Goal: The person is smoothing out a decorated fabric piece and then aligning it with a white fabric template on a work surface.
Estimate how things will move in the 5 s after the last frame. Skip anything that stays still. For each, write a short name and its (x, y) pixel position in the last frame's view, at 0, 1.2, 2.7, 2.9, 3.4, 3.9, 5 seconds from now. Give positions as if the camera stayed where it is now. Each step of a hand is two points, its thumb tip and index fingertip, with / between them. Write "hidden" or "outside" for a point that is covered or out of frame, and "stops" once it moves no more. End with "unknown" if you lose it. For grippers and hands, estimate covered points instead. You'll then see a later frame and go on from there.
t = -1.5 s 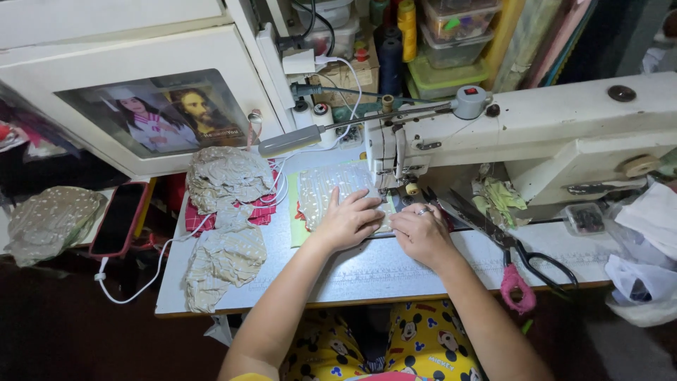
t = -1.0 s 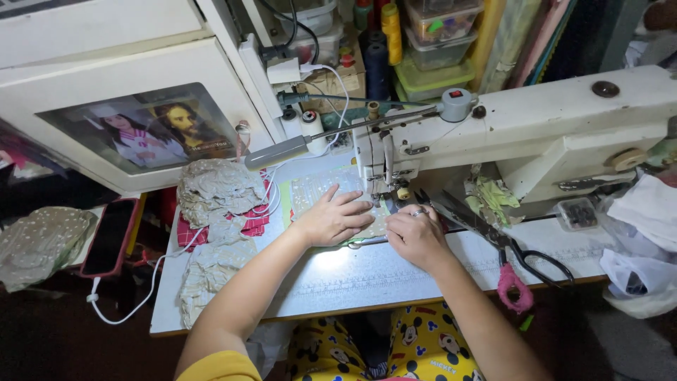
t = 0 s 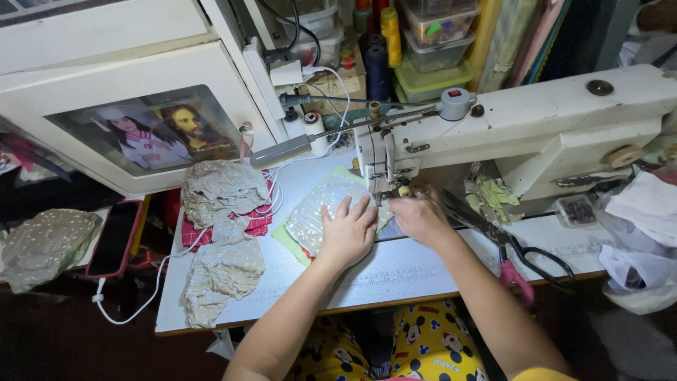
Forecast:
grey dotted fabric piece layered on green backing: (328, 214) (343, 230) (340, 222) (340, 223) stops
left hand: (375, 225)/(376, 210) (377, 226)/(367, 221) (366, 233)/(366, 233) (368, 241)/(367, 241) (318, 192)/(321, 188) (301, 230)/(302, 213) (369, 230)/(373, 215)
right hand: (397, 210)/(386, 208) (394, 224)/(391, 222) (379, 243)/(379, 234) (383, 237)/(379, 221) (379, 243)/(376, 229) stops

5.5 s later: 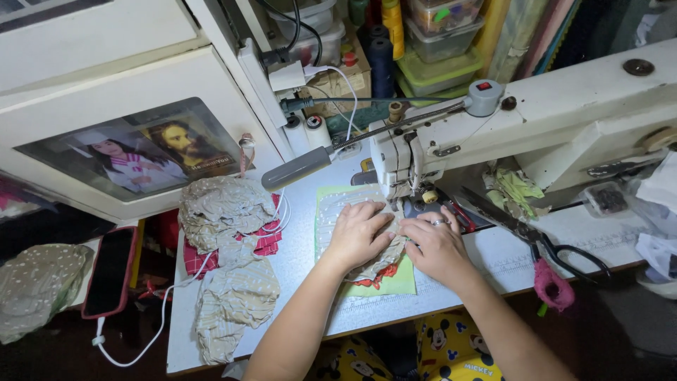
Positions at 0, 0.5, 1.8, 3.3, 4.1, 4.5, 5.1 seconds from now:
grey dotted fabric piece layered on green backing: (363, 239) (363, 231) (361, 228) (363, 236) (362, 231) (357, 228) (359, 222)
left hand: (392, 237)/(392, 219) (392, 229)/(389, 211) (407, 242)/(398, 246) (323, 249)/(327, 239) (319, 248)/(324, 237) (318, 247)/(323, 239) (359, 259)/(354, 246)
right hand: (408, 245)/(405, 238) (408, 230)/(400, 221) (409, 233)/(404, 228) (412, 245)/(409, 250) (408, 234)/(406, 240) (402, 226)/(400, 227) (410, 234)/(403, 237)

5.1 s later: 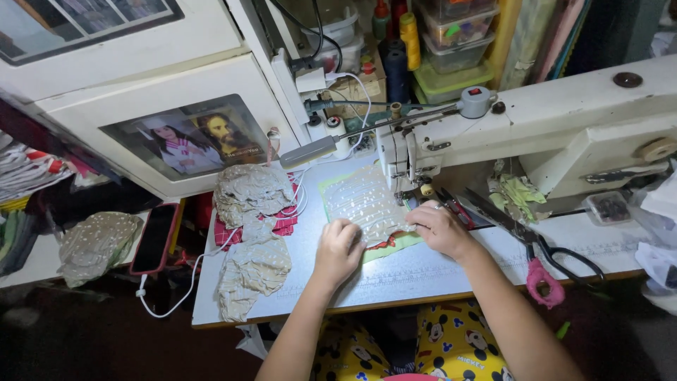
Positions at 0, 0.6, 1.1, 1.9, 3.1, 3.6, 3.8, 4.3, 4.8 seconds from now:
left hand: (363, 244)/(360, 231) (341, 249)/(341, 241) (336, 241)/(332, 233) (344, 243)/(346, 238) (393, 235)/(399, 220) (397, 229)/(398, 214) (401, 226)/(398, 212) (393, 224)/(393, 219) (393, 234)/(387, 231)
right hand: (413, 226)/(406, 228) (408, 233)/(409, 235) (409, 232)/(407, 237) (419, 238)/(415, 247) (405, 251)/(400, 238) (413, 233)/(406, 226) (416, 225)/(407, 222) (419, 219)/(412, 213) (409, 229)/(410, 226)

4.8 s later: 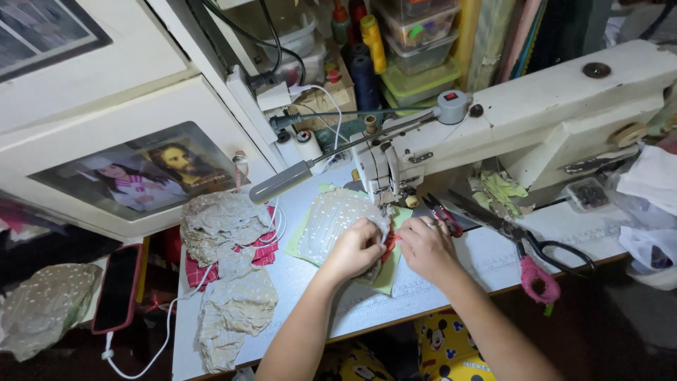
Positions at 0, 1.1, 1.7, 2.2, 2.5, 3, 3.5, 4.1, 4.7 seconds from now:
grey dotted fabric piece layered on green backing: (344, 234) (343, 231) (342, 234) (345, 231) (345, 231) (344, 231) (346, 238) (352, 244) (357, 244)
left hand: (383, 249)/(376, 246) (383, 248)/(377, 249) (387, 242)/(385, 228) (384, 254)/(391, 236) (384, 256)/(388, 231) (387, 253)/(388, 230) (394, 250)/(390, 226) (404, 243)/(387, 221) (390, 238)/(387, 220)
right hand: (398, 241)/(398, 237) (390, 261)/(387, 240) (397, 227)/(398, 227) (405, 236)/(394, 230) (404, 240)/(392, 229) (404, 238)/(394, 229) (406, 233)/(394, 222) (405, 224)/(395, 215) (416, 230)/(408, 226)

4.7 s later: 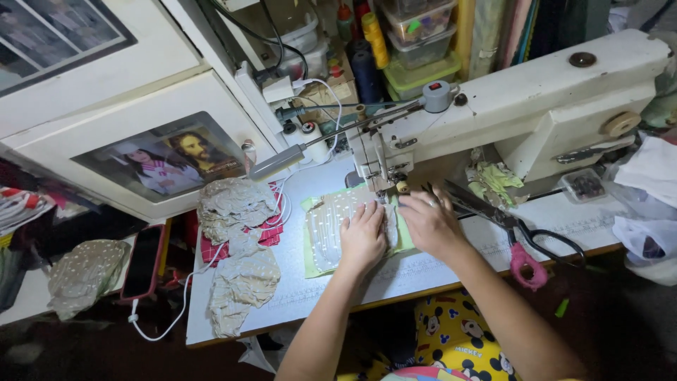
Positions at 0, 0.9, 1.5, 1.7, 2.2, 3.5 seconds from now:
left hand: (384, 224)/(382, 207) (387, 237)/(387, 222) (401, 234)/(386, 235) (396, 231)/(389, 233) (382, 220)/(382, 233) (390, 246)/(391, 225)
right hand: (407, 217)/(400, 212) (400, 249)/(396, 252) (405, 229)/(399, 227) (409, 226)/(400, 221) (401, 235)/(395, 219) (399, 253)/(387, 243)

